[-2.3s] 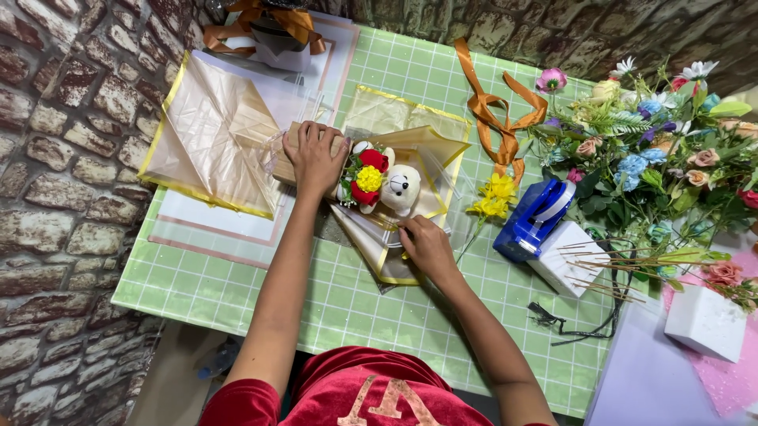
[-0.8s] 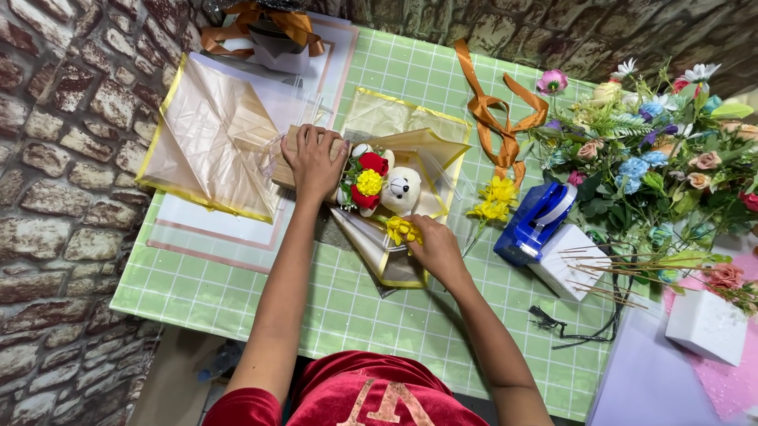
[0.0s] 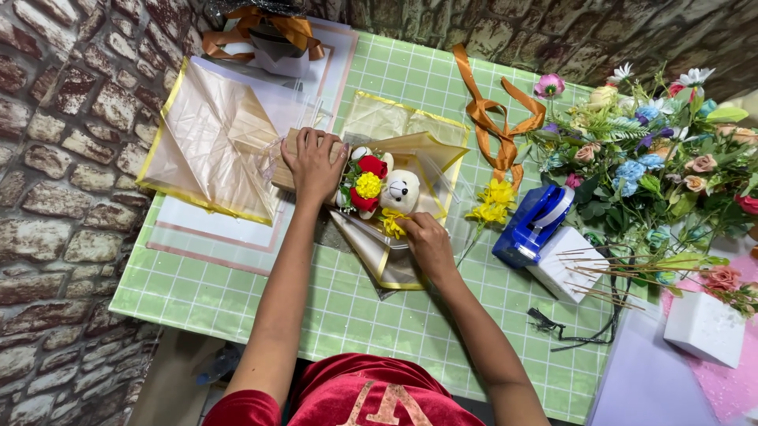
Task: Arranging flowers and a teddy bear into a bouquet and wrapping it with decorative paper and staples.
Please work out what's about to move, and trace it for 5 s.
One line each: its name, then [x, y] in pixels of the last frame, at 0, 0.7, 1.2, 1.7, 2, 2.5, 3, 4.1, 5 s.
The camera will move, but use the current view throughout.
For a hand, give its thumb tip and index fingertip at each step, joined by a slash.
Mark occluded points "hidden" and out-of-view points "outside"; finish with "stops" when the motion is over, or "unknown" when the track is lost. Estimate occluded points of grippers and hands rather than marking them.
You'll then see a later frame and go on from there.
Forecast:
teddy bear bouquet in cardboard box: [370, 192] [369, 191] [369, 192] [368, 191] [369, 191] [367, 191] [362, 210] [376, 231] [388, 224]
yellow flower sprig: [392, 224] [389, 222] [383, 221] [394, 224] [393, 226] [393, 226] [385, 245] [360, 273] [359, 266]
yellow flower sprig: [493, 204] [493, 204] [493, 204] [493, 204] [493, 204] [495, 208] [516, 239] [419, 267] [424, 299]
left hand: [344, 148]/[336, 148] [344, 148]/[337, 148] [344, 148]/[336, 148] [344, 147]/[337, 148] [345, 147]/[337, 148] [346, 145]/[339, 146] [345, 160]/[338, 157] [371, 180]/[338, 151] [411, 205]/[414, 167]
right hand: [407, 227]/[398, 224] [405, 232]/[397, 220] [395, 228]/[388, 220] [418, 232]/[418, 223] [474, 242]/[466, 232] [467, 247]/[461, 242] [464, 238]/[445, 235] [427, 241]/[425, 230] [430, 245]/[428, 234]

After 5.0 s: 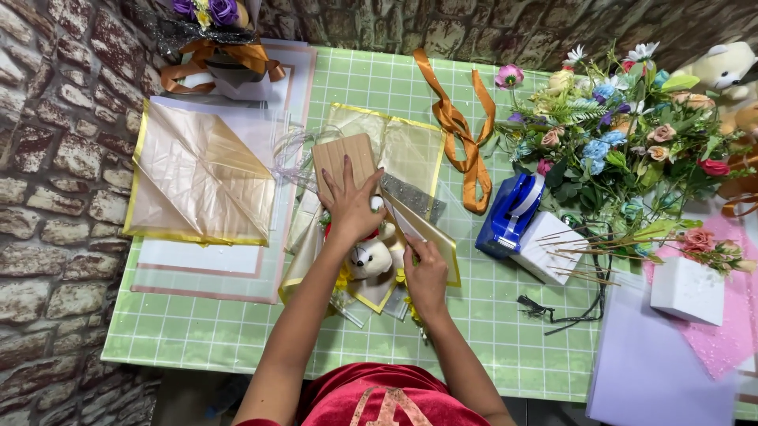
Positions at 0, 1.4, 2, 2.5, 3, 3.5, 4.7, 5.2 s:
yellow flower sprig: [410, 303] [404, 312] [396, 304] [401, 294] [392, 310] [382, 310] [393, 284] [395, 279]
left hand: [384, 213]/[382, 175] [379, 215]/[381, 175] [380, 215]/[383, 174] [381, 215]/[384, 176] [378, 215]/[384, 186] stops
right hand: [409, 249]/[405, 238] [399, 253]/[396, 243] [393, 249]/[392, 236] [393, 249]/[390, 231] [398, 262]/[395, 246] [391, 260]/[392, 246] [385, 217]/[382, 214] [396, 250]/[394, 240]

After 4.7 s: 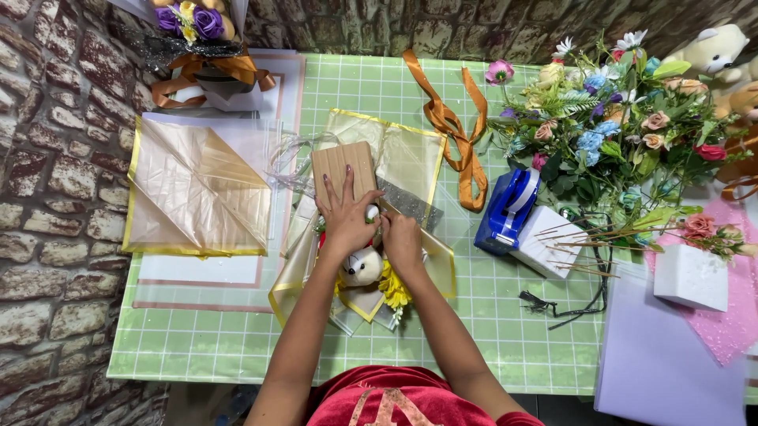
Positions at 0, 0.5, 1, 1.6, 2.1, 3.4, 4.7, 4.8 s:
teddy bear bouquet in cardboard box: [358, 243] [358, 242] [357, 244] [358, 243] [357, 240] [373, 221] stops
yellow flower sprig: [393, 288] [395, 283] [389, 285] [390, 282] [392, 274] [407, 252] stops
left hand: [377, 222]/[383, 197] [378, 221]/[383, 194] [377, 221]/[382, 195] [378, 221]/[382, 195] [378, 219]/[381, 194] [321, 244]/[310, 219] [383, 260]/[372, 246] [383, 250]/[375, 240]
right hand: [382, 220]/[379, 218] [394, 254]/[392, 244] [387, 249]/[387, 242] [386, 248]/[388, 242] [384, 235]/[380, 227] [450, 254]/[454, 235] [411, 252]/[413, 236] [424, 239]/[423, 234]

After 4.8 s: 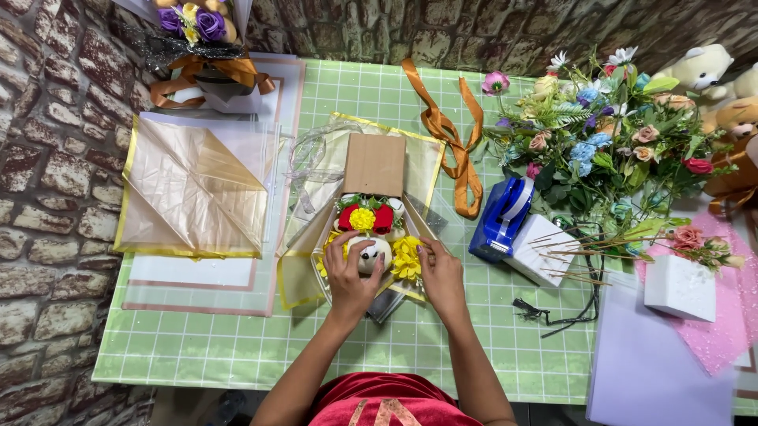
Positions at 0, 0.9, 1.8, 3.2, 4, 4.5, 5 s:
yellow flower sprig: [406, 258] [396, 249] [398, 247] [395, 263] [397, 268] [394, 269] [397, 263]
left hand: [379, 254]/[371, 245] [404, 177]/[386, 139] [402, 175]/[382, 138] [397, 176]/[379, 135] [400, 181]/[386, 141] [389, 176]/[374, 136] [394, 180]/[378, 137]
right hand: [420, 245]/[419, 239] [394, 254]/[404, 246] [398, 243]/[403, 235] [398, 226]/[395, 224] [397, 233]/[398, 236] [392, 227]/[393, 229] [396, 218]/[395, 221]

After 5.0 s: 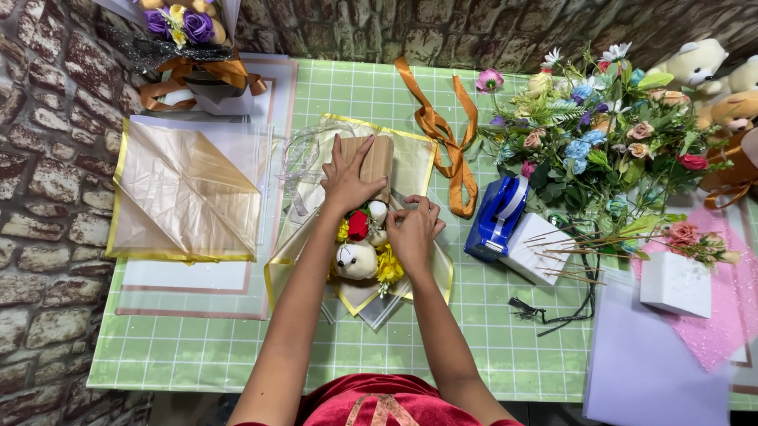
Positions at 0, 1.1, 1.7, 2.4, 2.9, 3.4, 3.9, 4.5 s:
left hand: [388, 181]/[371, 137] [322, 178]/[312, 145] [291, 255]/[281, 244] [338, 287]/[309, 258] [379, 291]/[365, 254] [366, 288]/[357, 255] [393, 289]/[392, 267] [394, 286]/[390, 261]
right hand: [390, 219]/[390, 222] [425, 236]/[422, 229] [465, 260]/[476, 240] [432, 266]/[434, 256] [393, 279]/[400, 254] [384, 283]/[387, 258] [396, 268]/[392, 247] [394, 256]/[392, 231]

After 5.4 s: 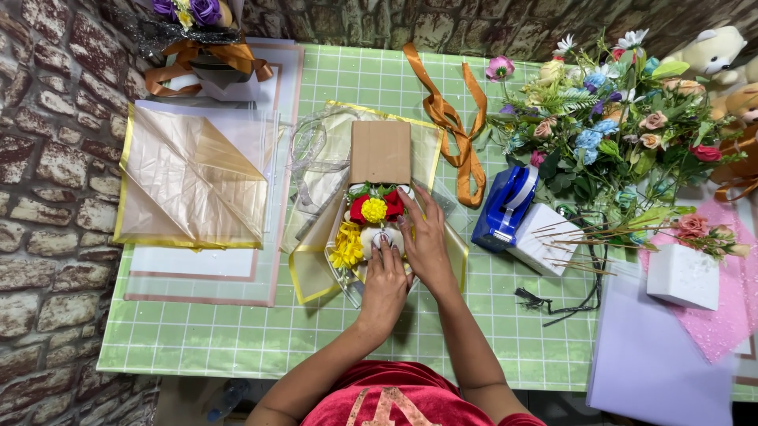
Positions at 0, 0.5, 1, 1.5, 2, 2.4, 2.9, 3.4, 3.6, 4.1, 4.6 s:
left hand: [412, 275]/[394, 250] [414, 274]/[393, 250] [414, 274]/[394, 250] [416, 276]/[395, 251] [414, 275]/[395, 251] [415, 275]/[395, 252] [415, 276]/[395, 252] [414, 275]/[395, 252] [415, 276]/[394, 252] [421, 280]/[406, 255] [352, 226]/[344, 196]
right hand: [402, 217]/[398, 189] [407, 213]/[398, 189] [403, 214]/[400, 188] [407, 211]/[404, 187] [409, 216]/[415, 207] [416, 214]/[416, 216] [423, 210]/[423, 211] [403, 218]/[408, 217] [412, 215]/[412, 214] [417, 220]/[418, 219] [366, 225]/[367, 205]

